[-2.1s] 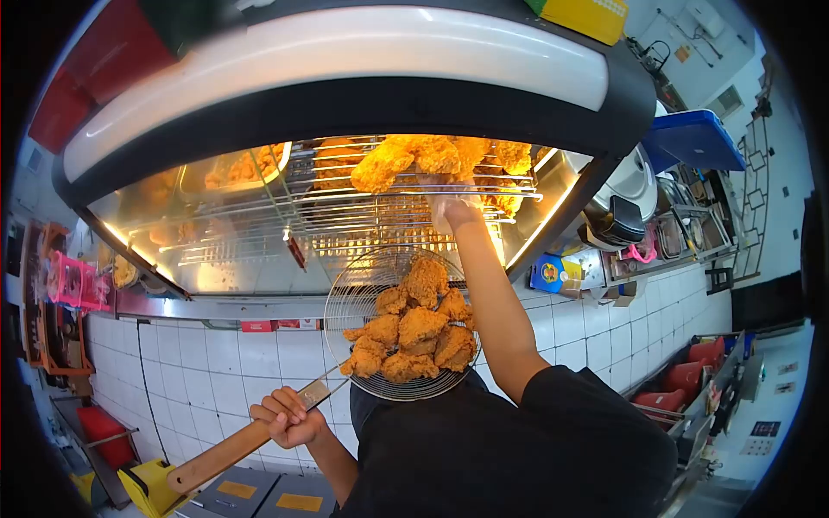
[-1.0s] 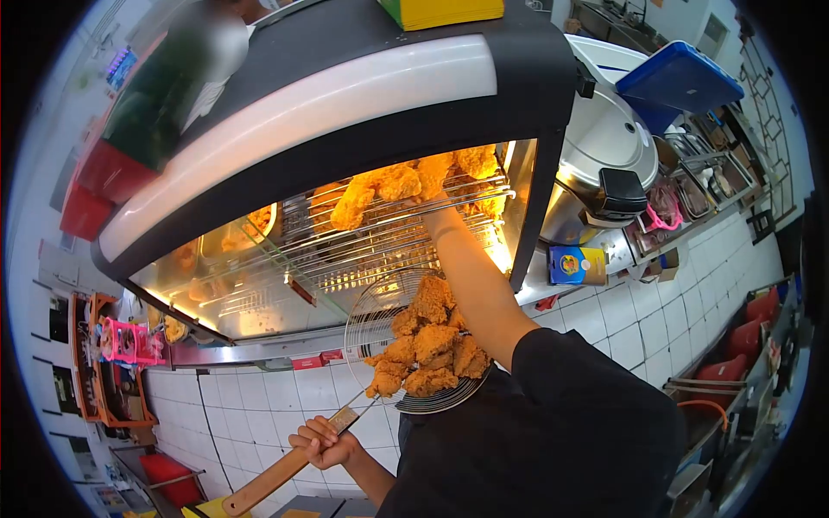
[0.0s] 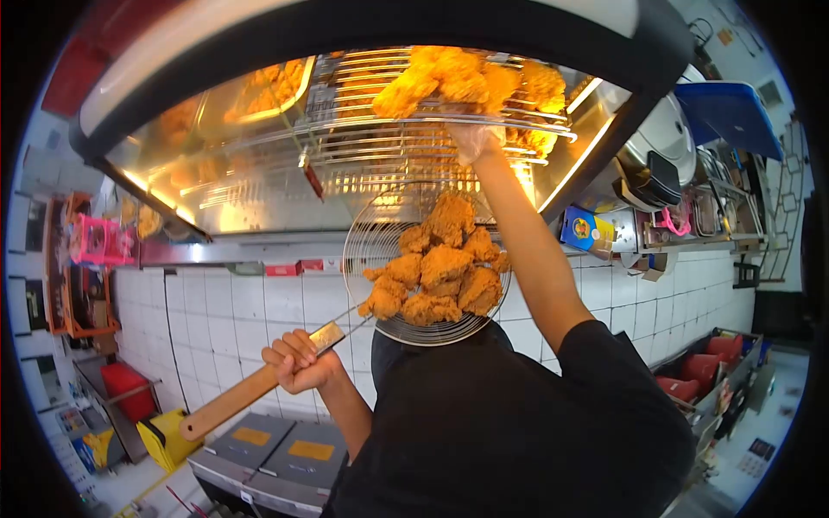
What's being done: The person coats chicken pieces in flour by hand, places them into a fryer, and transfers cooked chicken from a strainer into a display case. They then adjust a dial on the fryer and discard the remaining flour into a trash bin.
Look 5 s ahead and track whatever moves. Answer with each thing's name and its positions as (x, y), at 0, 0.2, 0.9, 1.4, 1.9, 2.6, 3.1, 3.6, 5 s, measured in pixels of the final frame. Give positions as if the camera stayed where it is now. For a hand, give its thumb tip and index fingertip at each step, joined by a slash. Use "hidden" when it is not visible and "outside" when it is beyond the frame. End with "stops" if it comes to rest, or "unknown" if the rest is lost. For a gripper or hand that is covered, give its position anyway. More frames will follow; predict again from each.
wire strainer with wooden handle: (426, 264) (419, 262) (418, 256) (421, 256) (426, 256) (420, 259) (408, 258) (420, 257) (420, 255)
rounded fried chicken piece: (444, 265) (435, 263) (436, 201) hidden hidden (352, 142) stops
small fried chicken drumstick: (383, 298) (377, 297) (376, 290) (378, 289) (382, 288) (378, 289) (372, 294) (457, 160) hidden
large fried chicken breast: (451, 219) (444, 217) (441, 221) (449, 214) (452, 214) (448, 218) (433, 216) (444, 213) (442, 215)
angular fried chicken wing: (484, 247) (476, 247) (474, 247) (479, 245) (483, 246) (477, 247) (462, 246) (475, 246) (478, 247)
left hand: (283, 356)/(287, 367) (279, 351)/(282, 363) (273, 340)/(276, 353) (272, 337)/(275, 350) (275, 335)/(277, 348) (278, 338)/(279, 349) (283, 338)/(283, 349) (280, 335)/(279, 347) (278, 331)/(278, 343)
right hand: (448, 108)/(450, 91) (460, 148)/(449, 135) (455, 213)/(434, 182) (488, 132)/(485, 109) (471, 133)/(479, 117) (360, 165)/(353, 129) (386, 305)/(362, 277) (456, 142)/(443, 139) (438, 145)/(439, 115)

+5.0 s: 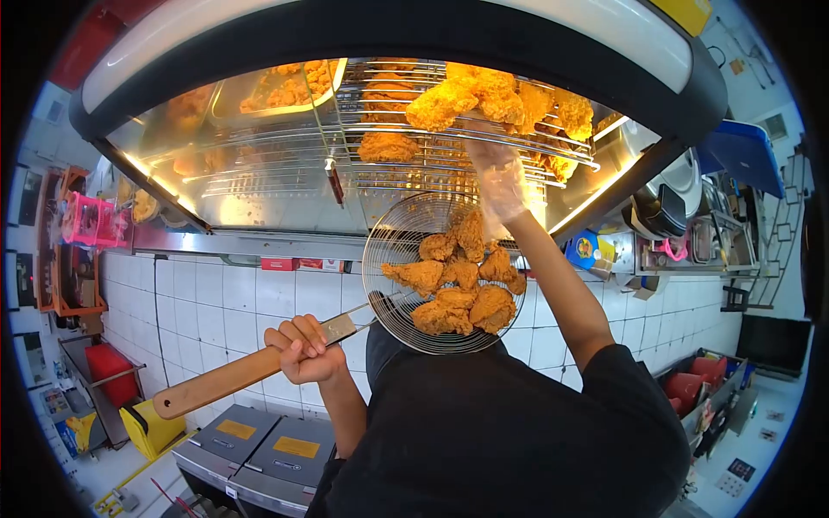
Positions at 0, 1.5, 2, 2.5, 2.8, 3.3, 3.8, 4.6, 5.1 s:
large fried chicken breast: (469, 233) (500, 218) (402, 162) (370, 143) (376, 148) (371, 143) stops
oblong fried chicken piece: (440, 319) (442, 319) (447, 322) (448, 325) (445, 325) (444, 324) (441, 322) (439, 319) (500, 204)
right hand: (465, 159)/(468, 129) (514, 201)/(484, 203) (410, 188)/(385, 181) (375, 175)/(359, 157) (378, 172)/(365, 144) (386, 161)/(374, 137) (382, 174)/(362, 143) (431, 305)/(411, 266) (519, 206)/(495, 177)

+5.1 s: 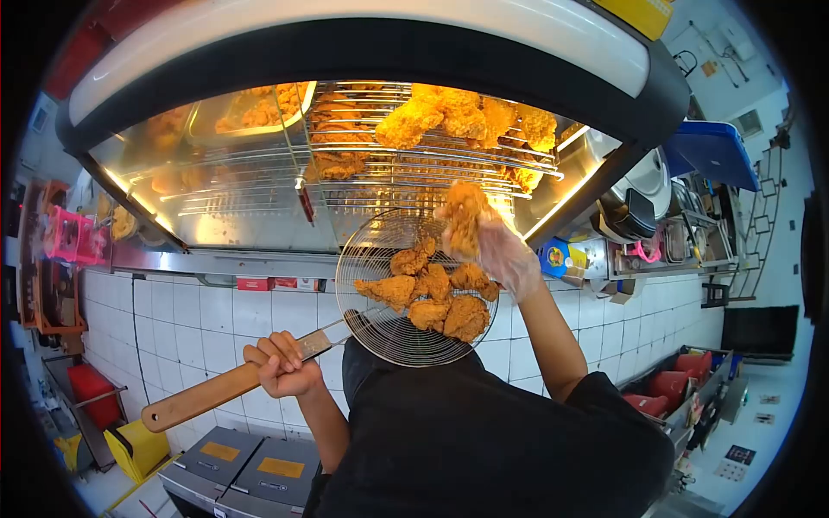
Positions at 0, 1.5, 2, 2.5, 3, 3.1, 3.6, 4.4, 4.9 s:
wire strainer with wooden handle: (417, 286) (422, 284) (434, 288) (430, 286) stops
fried chicken piece: (434, 281) hidden (451, 279) (455, 247) (459, 216) (475, 213) (462, 177) hidden hidden
small fried chicken wing: (409, 260) hidden (428, 261) (421, 263) (431, 276) (431, 276) (435, 276) (431, 274) (417, 254)
fried chicken piece: (429, 313) hidden (444, 312) (440, 311) (442, 309) stops
right hand: (481, 218)/(458, 192) (395, 293)/(386, 265) (459, 147)/(455, 139) (419, 264)/(419, 238) (484, 205)/(451, 201) (499, 203)/(459, 198) (483, 174)/(475, 170) (445, 220)/(443, 207) (435, 258)/(423, 234)

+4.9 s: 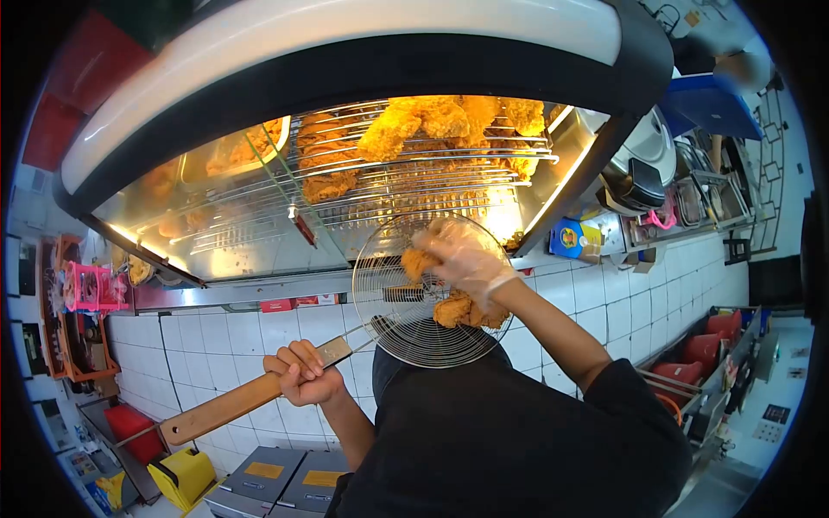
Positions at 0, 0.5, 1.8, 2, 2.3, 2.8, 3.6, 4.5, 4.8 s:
wire strainer with wooden handle: (433, 290) (438, 289) (392, 304) (411, 299) (421, 295) (430, 295) (436, 294) (429, 293) (426, 292)
small fried chicken wing: (421, 260) (451, 157) hidden hidden hidden hidden hidden hidden hidden
fried chicken piece: (453, 310) (455, 305) (428, 315) (441, 312) (448, 311) (452, 307) (451, 254) (401, 176) (412, 182)
angular fried chicken wing: hidden (489, 266) (434, 287) (456, 279) (470, 275) (475, 277) hidden (454, 260) (451, 256)
fried chicken thigh: (488, 312) (492, 303) (439, 324) (462, 317) (477, 313) (486, 309) (470, 301) (467, 295) (466, 294)
right hand: (440, 261)/(424, 239) (451, 184)/(447, 154) (411, 168)/(404, 150) (389, 169)/(381, 148) (396, 188)/(384, 166) (383, 207)/(369, 177) (465, 244)/(428, 235) (367, 173)/(382, 166) (401, 202)/(409, 169)

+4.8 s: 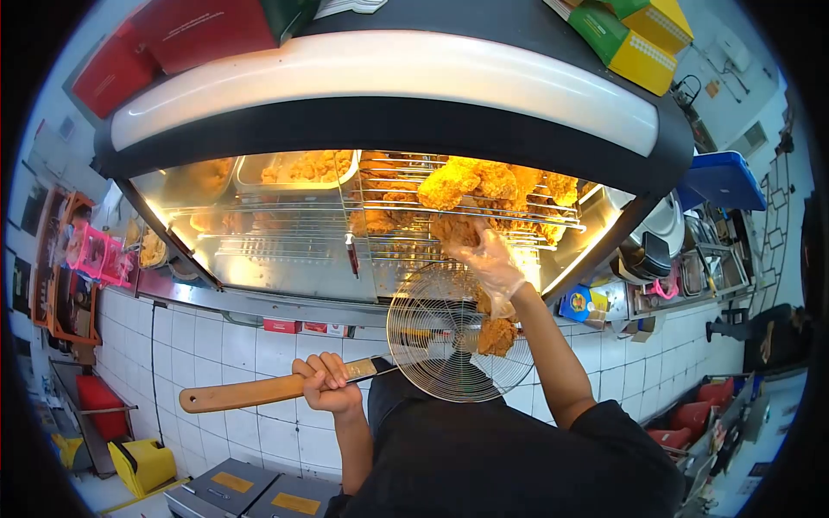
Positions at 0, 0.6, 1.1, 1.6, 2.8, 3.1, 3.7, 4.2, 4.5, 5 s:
wire strainer with wooden handle: (460, 332) (474, 328) (478, 329) (472, 337) (423, 344) (424, 345) (442, 343) (456, 342) (461, 339) (467, 342)
angular fried chicken wing: (487, 302) (510, 300) (505, 292) (499, 309) (437, 317) (440, 317) (466, 314) (482, 314) (484, 312) (477, 308)
fried chicken thigh: (496, 337) (506, 332) (507, 334) (503, 338) (449, 348) (451, 350) (475, 346) (488, 347) stops
left hand: (317, 371)/(315, 380) (323, 365)/(319, 375) (325, 359)/(320, 369) (324, 368)/(319, 378) (317, 369)/(315, 379) (319, 371)/(314, 380) (317, 373)/(315, 383) (321, 379)/(318, 388) (322, 381)/(319, 392) (334, 384)/(328, 393)
right hand: (450, 248)/(458, 219) (495, 252)/(463, 240) (500, 310)/(481, 294) (433, 225)/(435, 202) (440, 206)/(441, 190) (424, 199)/(433, 181) (439, 224)/(451, 213) (438, 216)/(435, 196) (476, 278)/(458, 258) (473, 318)/(468, 289)

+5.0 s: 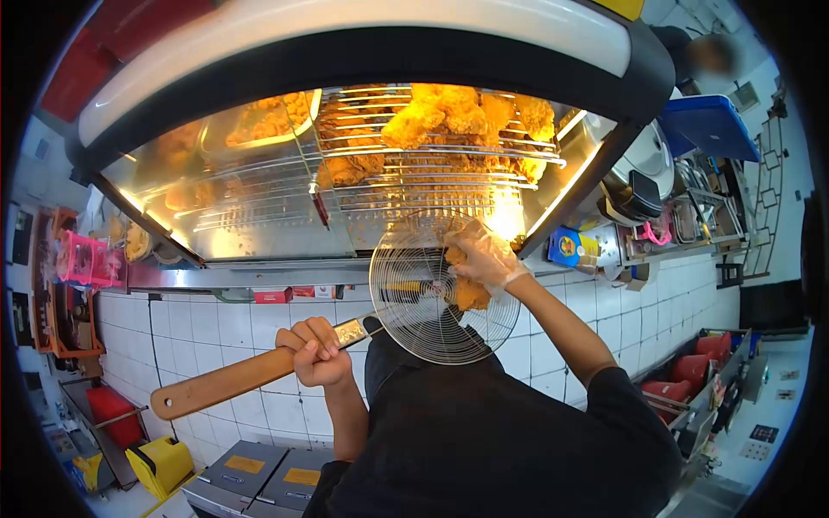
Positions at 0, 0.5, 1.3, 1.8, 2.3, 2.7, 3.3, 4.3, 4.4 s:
angular fried chicken wing: (459, 254) (424, 167) (420, 165) hidden hidden hidden hidden hidden hidden
fried chicken thigh: (470, 293) (473, 286) (463, 249) (402, 189) (381, 174) (380, 170) (385, 167) (376, 167) (376, 167)
right hand: (456, 265)/(447, 235) (432, 197)/(412, 169) (493, 236)/(458, 233) (408, 207)/(389, 182) (387, 187)/(373, 171) (387, 191)/(378, 166) (386, 191)/(380, 163) (391, 182)/(382, 155) (398, 188)/(385, 163)

